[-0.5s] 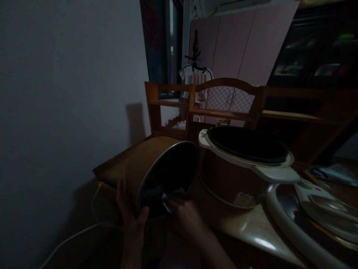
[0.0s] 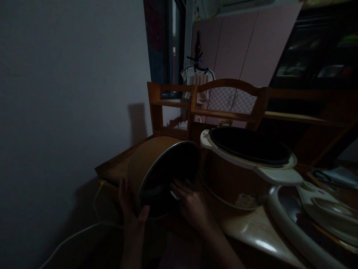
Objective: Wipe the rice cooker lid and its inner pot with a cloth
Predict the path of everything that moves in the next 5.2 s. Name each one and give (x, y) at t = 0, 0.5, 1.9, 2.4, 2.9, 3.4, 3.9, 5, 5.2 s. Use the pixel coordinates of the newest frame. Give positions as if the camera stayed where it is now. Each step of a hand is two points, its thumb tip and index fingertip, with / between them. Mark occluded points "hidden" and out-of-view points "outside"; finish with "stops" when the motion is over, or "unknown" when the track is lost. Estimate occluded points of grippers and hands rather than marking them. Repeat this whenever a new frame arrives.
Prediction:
white wiping cloth: (177, 192) hidden hidden (184, 192) (186, 196) (189, 204) (190, 203) (190, 192) (190, 194)

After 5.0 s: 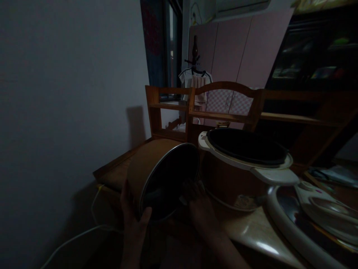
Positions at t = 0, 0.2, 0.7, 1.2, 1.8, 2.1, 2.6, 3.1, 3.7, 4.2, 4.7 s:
white wiping cloth: (189, 194) (190, 196) (191, 198) (192, 196) (191, 195) (191, 196) (191, 196) (189, 194) (187, 191) (183, 191) (175, 182)
right hand: (188, 199)/(182, 185) (190, 200)/(183, 186) (196, 204)/(184, 187) (202, 205)/(188, 188) (199, 202)/(186, 188) (200, 203)/(186, 187) (197, 201)/(186, 187) (193, 199)/(182, 187) (195, 195)/(183, 181) (187, 193)/(179, 183) (188, 187)/(175, 172)

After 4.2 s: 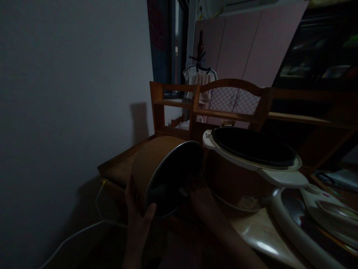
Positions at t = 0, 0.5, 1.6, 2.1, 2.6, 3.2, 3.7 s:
white wiping cloth: (186, 189) (178, 180) hidden (179, 185) (183, 187) (188, 193) (190, 195)
left hand: (157, 198)/(132, 177) (157, 198)/(131, 177) (158, 198)/(132, 177) (157, 199)/(132, 178) (157, 198)/(131, 178) (157, 200)/(131, 178) (162, 203)/(135, 178)
right hand: (190, 191)/(182, 181) (191, 185)/(178, 170) unknown

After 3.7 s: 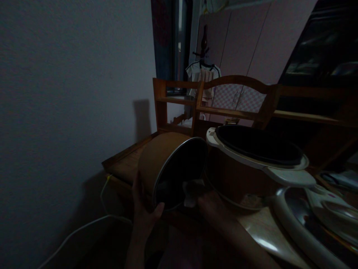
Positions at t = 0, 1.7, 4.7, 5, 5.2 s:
brown inner pot with dark interior: (172, 172) (174, 172) (159, 177) (138, 181) (137, 182)
white wiping cloth: (192, 192) (185, 184) (151, 200) (133, 208) (132, 208)
left hand: (166, 199)/(139, 174) (164, 200)/(139, 174) (134, 197)/(146, 196) (112, 205)/(127, 203) (111, 205)/(126, 204)
right hand: (199, 199)/(187, 193) (193, 197)/(191, 199) (153, 217)/(142, 202) (137, 227)/(124, 212) (136, 227)/(124, 212)

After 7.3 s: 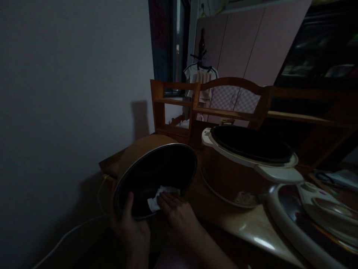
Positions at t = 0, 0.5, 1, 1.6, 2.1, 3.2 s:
white wiping cloth: (162, 198) (163, 196) (163, 195) (150, 199) (145, 200) (161, 198)
right hand: (164, 226)/(157, 198) (166, 220)/(157, 196) (161, 217)/(156, 195) (144, 216)/(143, 198) (141, 221)/(137, 201) (163, 215)/(159, 206)

